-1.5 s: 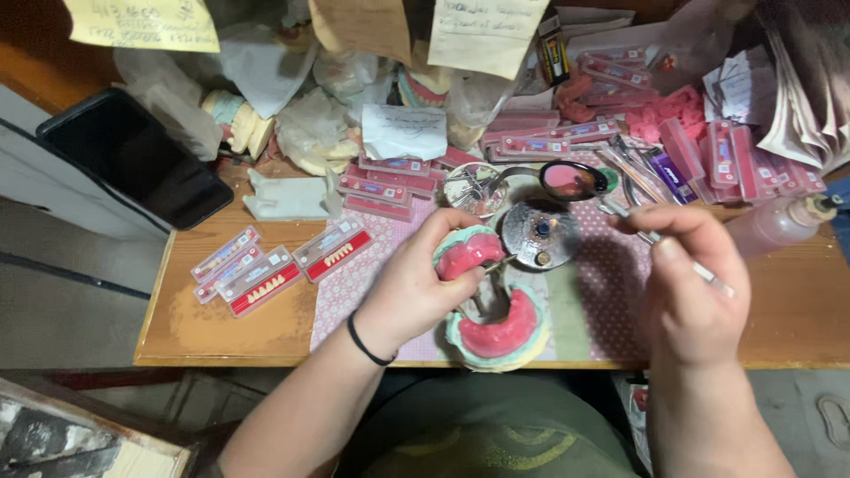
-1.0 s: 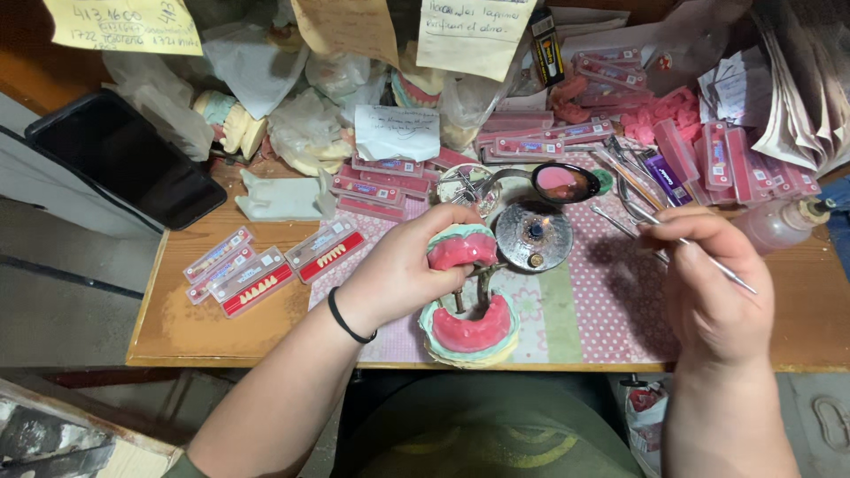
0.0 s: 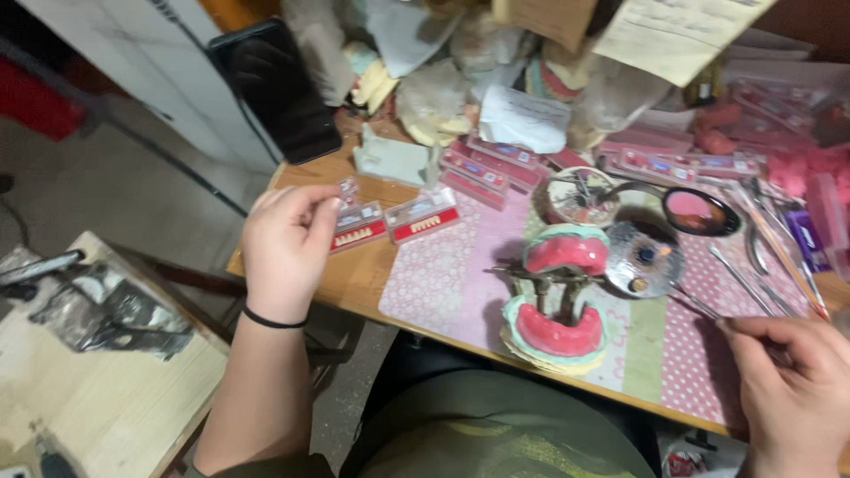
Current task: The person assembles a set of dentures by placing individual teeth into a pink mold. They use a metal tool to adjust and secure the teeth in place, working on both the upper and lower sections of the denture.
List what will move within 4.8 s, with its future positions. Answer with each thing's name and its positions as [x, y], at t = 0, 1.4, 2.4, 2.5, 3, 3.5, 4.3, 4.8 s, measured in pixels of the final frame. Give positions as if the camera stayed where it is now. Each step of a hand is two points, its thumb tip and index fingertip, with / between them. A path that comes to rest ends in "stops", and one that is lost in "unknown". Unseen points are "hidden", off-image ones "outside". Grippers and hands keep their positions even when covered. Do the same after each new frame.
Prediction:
left hand: [330, 200]/[337, 198] [366, 231]/[368, 231] [568, 276]/[563, 206] [580, 285]/[579, 190] [571, 288]/[595, 234] [573, 294]/[596, 252] [573, 280]/[604, 249] [574, 283]/[603, 243]
right hand: [734, 317]/[739, 324] [734, 319]/[728, 305] [643, 293]/[647, 297] [645, 294]/[650, 294] [596, 299]/[601, 297] [579, 313]/[582, 319] [583, 304]/[586, 313] [589, 301]/[602, 302]

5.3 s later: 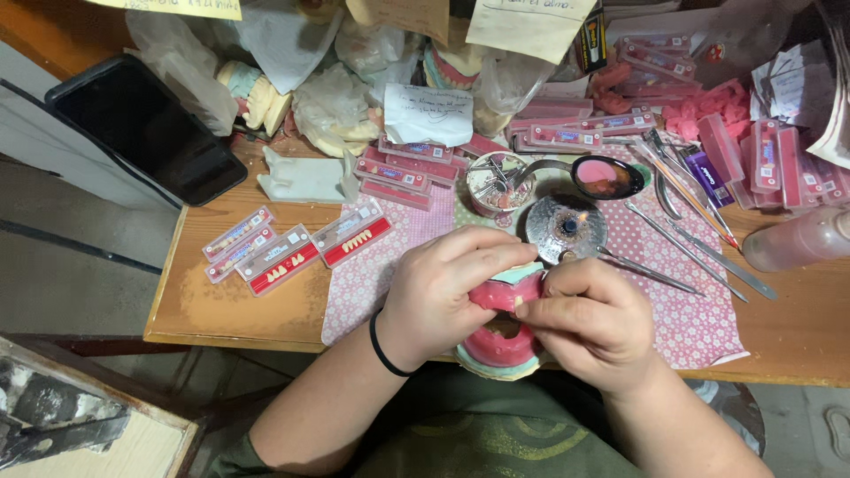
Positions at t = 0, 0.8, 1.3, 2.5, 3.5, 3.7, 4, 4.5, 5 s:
hinged denture model with pink wax rims: [503, 312] [503, 314] [503, 313] [502, 305] [507, 309] [506, 309] [506, 309] [503, 294] [494, 293]
single ivory denture tooth: [518, 303] [519, 307] [519, 308] [515, 297] [521, 310] [521, 310] [521, 310] [517, 272] [512, 265]
left hand: [515, 288]/[534, 257] [511, 288]/[537, 260] [523, 294]/[536, 262] [493, 294]/[515, 254] [495, 308]/[522, 268] [495, 308]/[522, 269] [496, 308]/[523, 268] [492, 275]/[510, 233] [487, 269]/[506, 226]
right hand: [524, 311]/[524, 315] [524, 315]/[523, 322] [528, 318]/[528, 321] [511, 388]/[541, 267] [515, 386]/[547, 276] [516, 387]/[547, 277] [515, 387]/[549, 277] [514, 379]/[548, 303] [520, 327]/[511, 317]

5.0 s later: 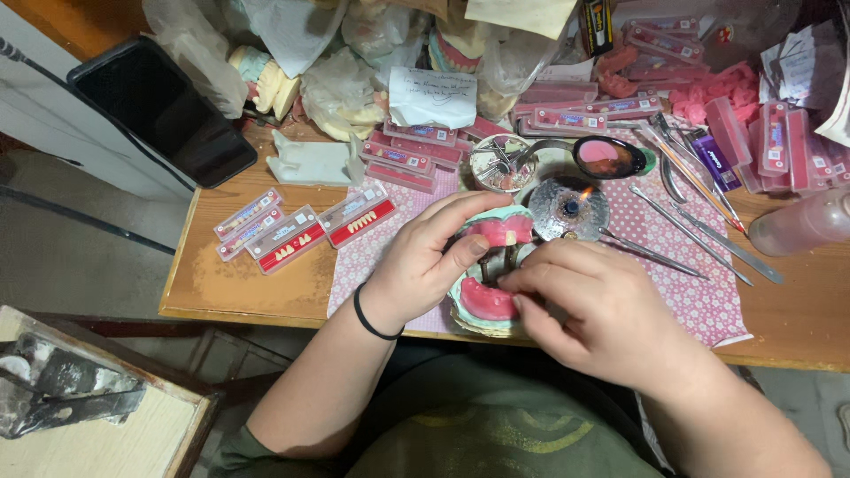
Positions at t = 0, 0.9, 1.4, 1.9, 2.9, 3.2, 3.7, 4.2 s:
hinged denture model with pink wax rims: [494, 270] [499, 274] [499, 273] [499, 273] [507, 284] [507, 284] [506, 268] [499, 266]
single ivory denture tooth: [510, 238] [510, 240] [510, 240] [509, 240] [517, 279] [517, 276] [514, 236] [503, 225]
left hand: [485, 240]/[505, 200] [484, 240]/[501, 201] [485, 241]/[502, 202] [484, 241]/[502, 203] [487, 278]/[516, 237] [489, 276]/[515, 235] [486, 239]/[499, 194] [504, 362]/[479, 286]
right hand: [516, 298]/[508, 288] [635, 259]/[619, 267] [642, 150]/[638, 142] [516, 355]/[543, 218] [523, 351]/[553, 250] [522, 351]/[551, 262] [526, 338]/[545, 294] [672, 260]/[658, 262]

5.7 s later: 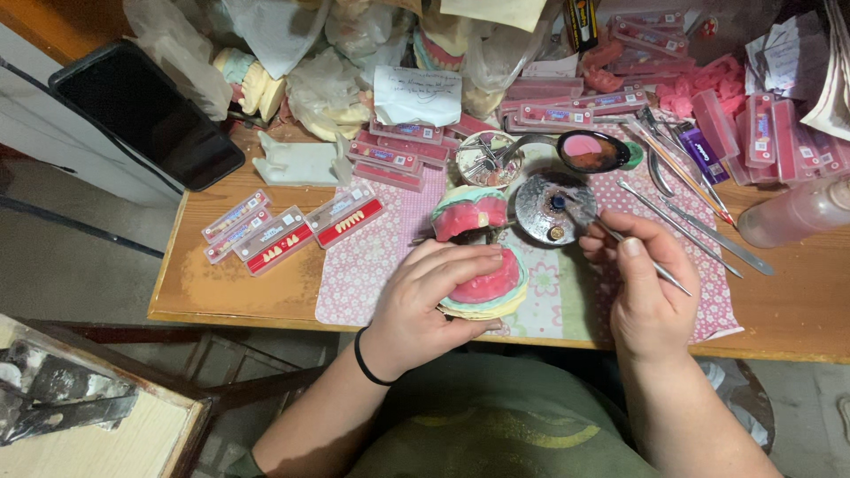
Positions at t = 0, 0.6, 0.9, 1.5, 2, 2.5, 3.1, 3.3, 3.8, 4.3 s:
metal wax carving tool: [632, 248] [580, 357] [585, 350] [565, 366] [529, 357] [519, 360] [585, 349] [578, 353] [587, 343] [521, 354]
left hand: [506, 321]/[500, 261] [503, 316]/[501, 262] [502, 317]/[501, 263] [499, 314]/[500, 262] [497, 311]/[500, 261] [484, 306]/[499, 261] [503, 319]/[496, 259] [501, 313]/[498, 259] [494, 314]/[498, 259] [492, 311]/[498, 259]
right hand: [629, 241]/[613, 218] [555, 340]/[537, 327] [554, 332]/[534, 326] [540, 348]/[517, 335] [512, 353]/[491, 327] [501, 348]/[487, 323] [554, 320]/[526, 319] [549, 325]/[524, 325] [548, 307]/[524, 320] [509, 351]/[494, 326]

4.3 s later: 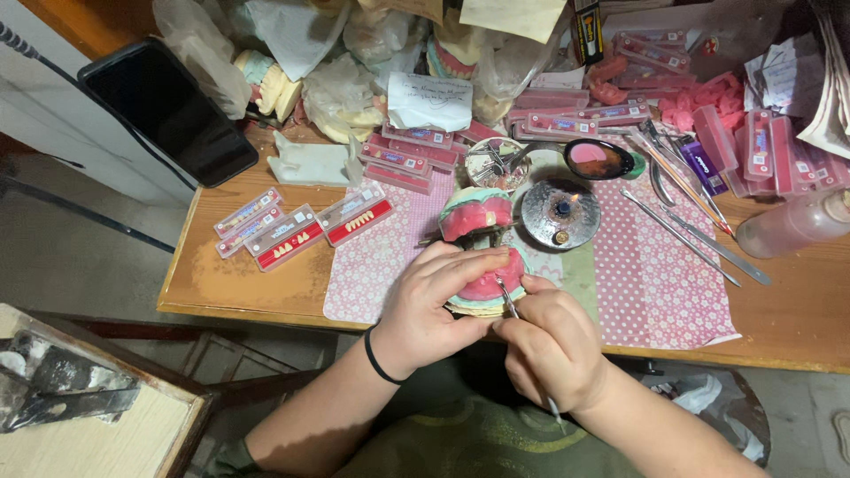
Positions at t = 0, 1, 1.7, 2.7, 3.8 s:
metal wax carving tool: [529, 349] [547, 352] [556, 305] [682, 191] [636, 242]
left hand: [499, 310]/[506, 259] [492, 314]/[504, 258] [509, 312]/[503, 259] [510, 320]/[504, 252] [438, 265]/[428, 237]
right hand: [516, 347]/[501, 324] [533, 337]/[518, 312] [513, 275]/[524, 286] [651, 152]/[667, 154] [623, 251]/[626, 244]

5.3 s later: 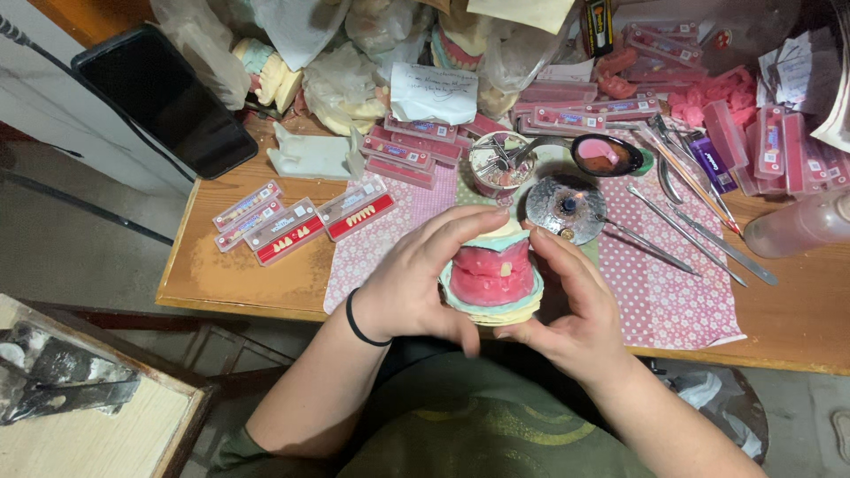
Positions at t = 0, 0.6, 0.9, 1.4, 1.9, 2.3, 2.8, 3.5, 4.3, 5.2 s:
left hand: [479, 340]/[499, 212] [496, 324]/[507, 224] [498, 323]/[510, 228] [497, 323]/[511, 230] [496, 320]/[512, 229] [497, 322]/[510, 232] stops
right hand: [496, 334]/[539, 240] [494, 332]/[538, 239] [496, 334]/[539, 241] [495, 335]/[540, 243] [496, 335]/[539, 243] [497, 335]/[539, 245] [497, 333]/[539, 243] [496, 335]/[539, 243] [497, 335]/[540, 244] [497, 332]/[541, 265]

